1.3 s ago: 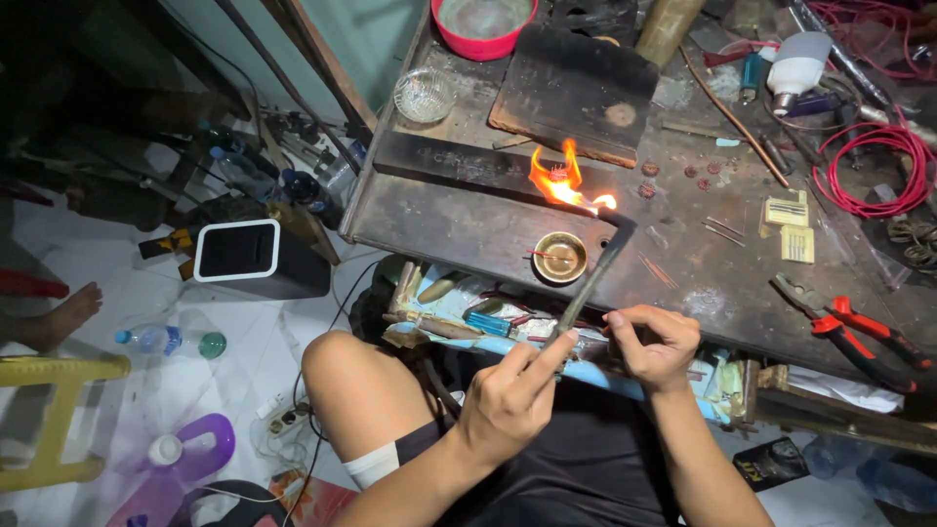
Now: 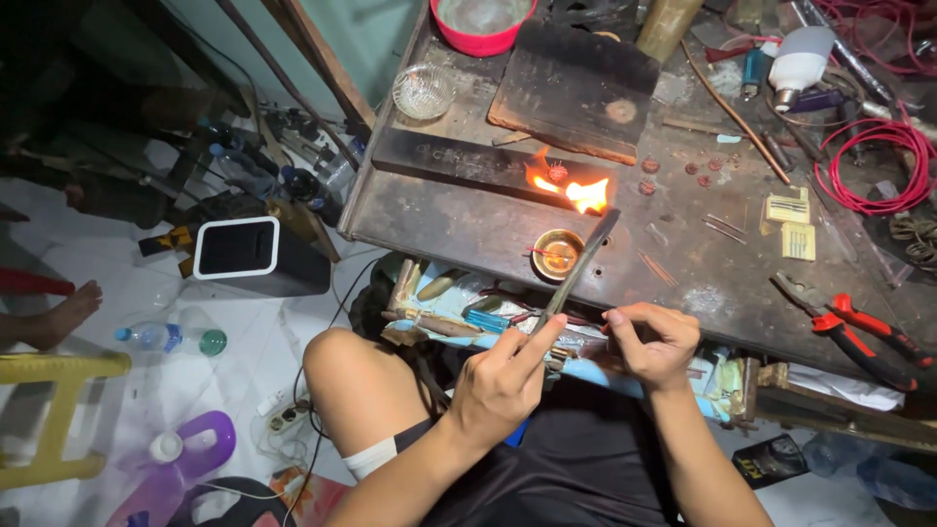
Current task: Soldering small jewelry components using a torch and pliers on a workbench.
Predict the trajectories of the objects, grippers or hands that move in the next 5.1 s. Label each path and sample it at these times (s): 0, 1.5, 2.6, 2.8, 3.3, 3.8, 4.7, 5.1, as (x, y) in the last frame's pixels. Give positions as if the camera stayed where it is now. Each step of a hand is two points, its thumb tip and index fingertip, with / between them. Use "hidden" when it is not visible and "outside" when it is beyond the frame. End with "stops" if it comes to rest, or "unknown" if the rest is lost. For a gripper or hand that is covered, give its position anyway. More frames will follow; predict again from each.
metal soldering torch: (578, 269) (599, 248) (602, 245) stops
left hand: (529, 347)/(560, 320) (557, 329)/(590, 299) (566, 329)/(590, 295) (564, 328)/(590, 292) stops

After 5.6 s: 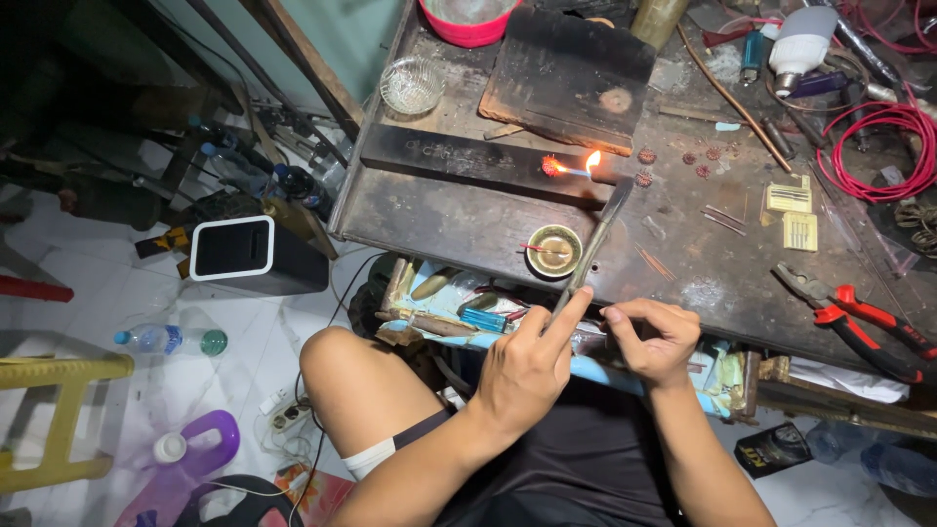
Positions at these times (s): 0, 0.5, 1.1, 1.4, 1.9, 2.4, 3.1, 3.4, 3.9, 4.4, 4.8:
metal soldering torch: (597, 239) (593, 235) (594, 235) (590, 233) (589, 232) (588, 232) (588, 235) (586, 235) (584, 234) (582, 233) (572, 232)
left hand: (561, 326)/(585, 291) (557, 319)/(586, 286) (558, 318)/(587, 287) (555, 316)/(585, 284) (554, 317)/(582, 285) (552, 316)/(583, 284) (553, 318)/(582, 286) (552, 318)/(581, 286) (551, 317)/(580, 285) (544, 317)/(573, 284) (535, 317)/(559, 279)

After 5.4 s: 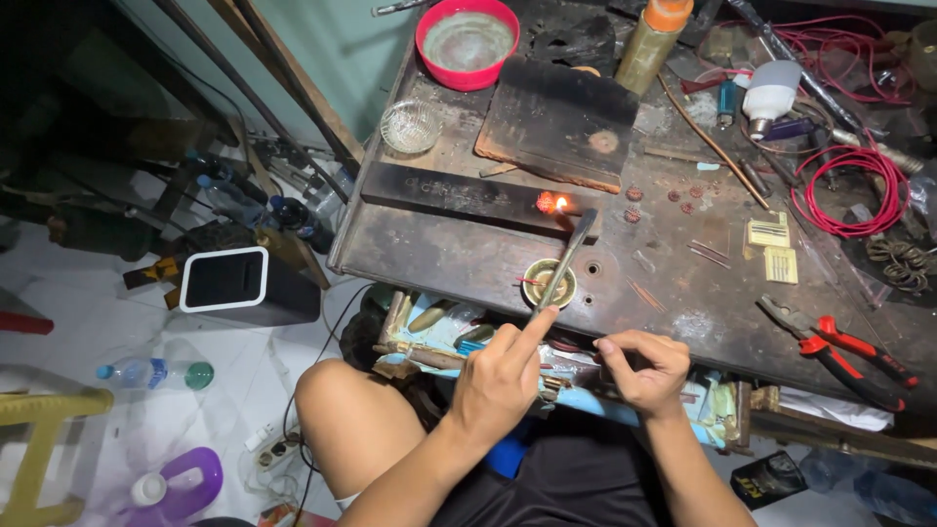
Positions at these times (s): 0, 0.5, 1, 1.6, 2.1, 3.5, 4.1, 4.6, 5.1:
metal soldering torch: (565, 263) (156, 174) (344, 103) hidden hidden hidden hidden hidden hidden
light blue tool drawer: (556, 367) (556, 367) (556, 367) (556, 367) (553, 373) (545, 418) stops
left hand: (526, 345)/(552, 309) (205, 236)/(149, 198) (322, 140)/(329, 143) (341, 196)/(345, 189) (362, 204)/(358, 199) (473, 273)/(476, 278) (542, 344)/(533, 353) (574, 450)/(564, 426) (584, 455)/(579, 449)
right hand: (604, 338)/(602, 349) (601, 335)/(598, 350) (596, 331)/(594, 347) (594, 332)/(593, 347) (542, 406)/(555, 386) (556, 407)/(555, 404) (574, 477)/(580, 453) (596, 469)/(592, 457) (601, 483)/(598, 462)

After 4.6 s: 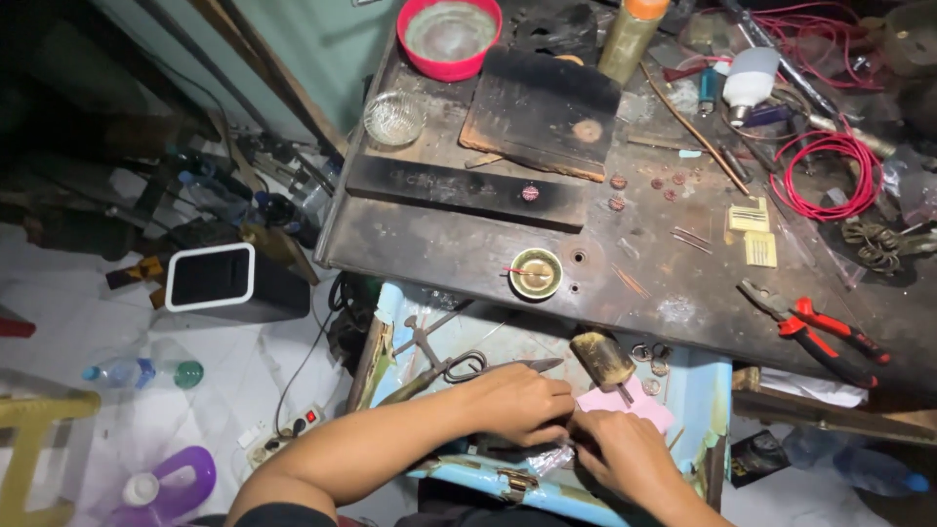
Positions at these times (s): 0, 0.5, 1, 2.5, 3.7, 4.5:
metal tweezers: hidden hidden hidden (516, 199) (531, 234) (542, 242)
small round pronged jewelry piece: (530, 192) (530, 192) (530, 192) (550, 193) (567, 225) (577, 232)
left hand: (565, 433)/(555, 410) (575, 437)/(570, 431) (532, 298)/(537, 287) (503, 202)/(508, 208) (494, 236)/(515, 224) (523, 250)/(529, 243)
right hand: (587, 450)/(583, 439) (592, 464)/(589, 444) (627, 315)/(641, 295) (584, 291)/(586, 289) (598, 295)/(601, 292) (603, 296)/(606, 293)

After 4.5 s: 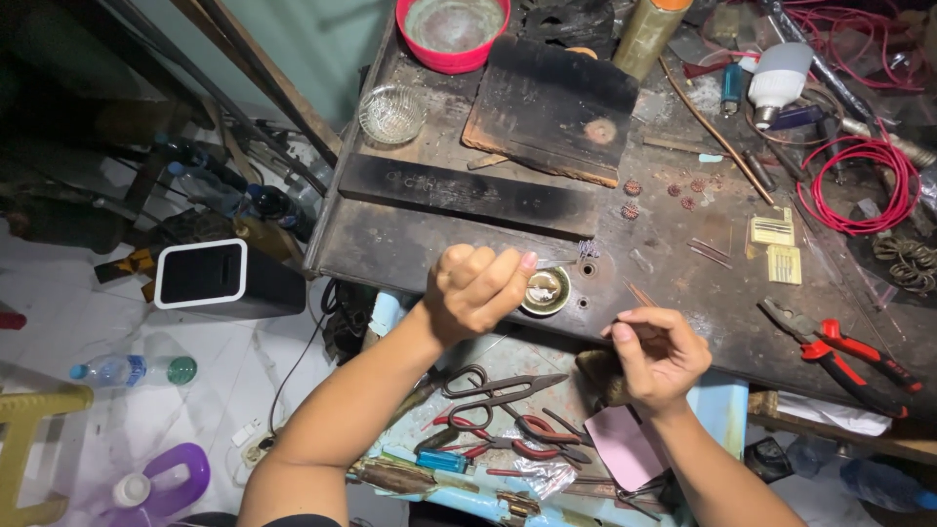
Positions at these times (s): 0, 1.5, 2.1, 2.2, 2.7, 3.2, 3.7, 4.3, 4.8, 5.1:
metal tweezers: (550, 263) (526, 280) (551, 267) (553, 270) (557, 271) (538, 234) (537, 228) (535, 227) (616, 162) (621, 163)
small round pronged jewelry piece: (589, 249) (570, 269) (587, 251) (591, 254) (594, 261) (575, 229) (573, 219) (573, 220) (642, 169) (642, 172)
small round copper jewelry piece: (630, 211) (630, 211) (630, 211) (630, 211) (630, 211) (630, 211) (630, 211) (630, 211) (633, 215) (663, 240)
left hand: (529, 272)/(535, 264) (490, 273)/(500, 260) (530, 276)/(534, 268) (532, 280)/(536, 271) (538, 283)/(541, 275) (520, 239)/(524, 247) (522, 233)/(528, 241) (522, 232)/(525, 238) (605, 156)/(596, 161) (613, 158)/(608, 157)
right hand: (615, 320)/(618, 316) (615, 321)/(620, 316) (631, 319)/(635, 314) (631, 318)/(634, 315) (639, 318)/(642, 314) (645, 315)/(648, 312) (719, 281)/(707, 281) (654, 266)/(666, 249) (631, 228)/(643, 213) (662, 257)/(675, 240)

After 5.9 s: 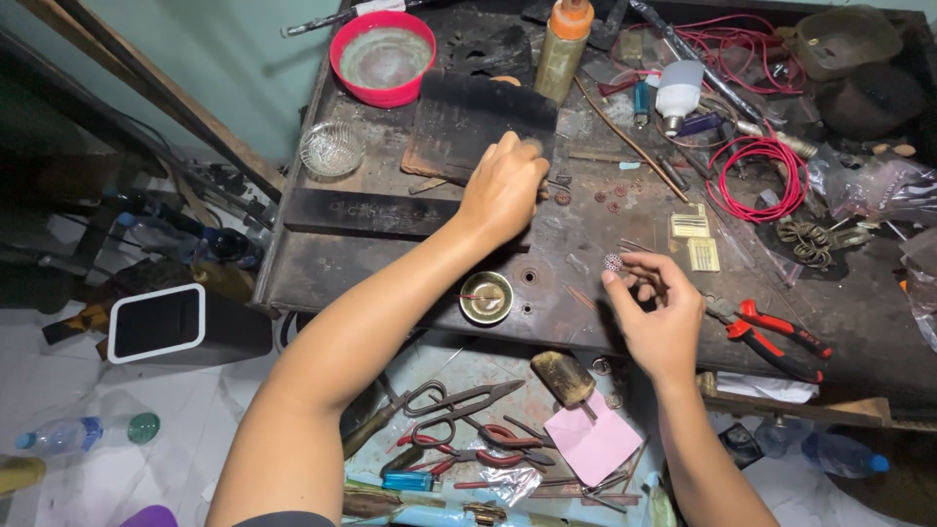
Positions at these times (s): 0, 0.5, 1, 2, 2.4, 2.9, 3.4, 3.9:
metal tweezers: (549, 183) (549, 204) (550, 200) (553, 193) (554, 208) hidden hidden hidden
small round pronged jewelry piece: (564, 180) (564, 180) (564, 180) (567, 205) (566, 216) stops
small round copper jewelry piece: (613, 263) (618, 279) (615, 288) (615, 287) (611, 287) (615, 286) (568, 234) (568, 257)
small round copper jewelry piece: (562, 198) (564, 214) (566, 236) (566, 236) (566, 236) (566, 236) hidden hidden
dark metal shears: (463, 401) (463, 401) (463, 401) (463, 401) (463, 401) (463, 401) (463, 402) (494, 417)
left hand: (554, 191)/(533, 188) (538, 198)/(533, 208) (542, 205)/(533, 210) (549, 185)/(540, 193) (545, 198)/(538, 208) (534, 281)/(528, 283) (434, 429)/(437, 411) (453, 443)/(459, 422)
right hand: (609, 275)/(622, 260) (612, 290)/(626, 273) (606, 300)/(621, 284) (609, 298)/(622, 282) (606, 298)/(620, 283) (613, 295)/(627, 275) (565, 250)/(580, 225) (569, 273)/(577, 247)

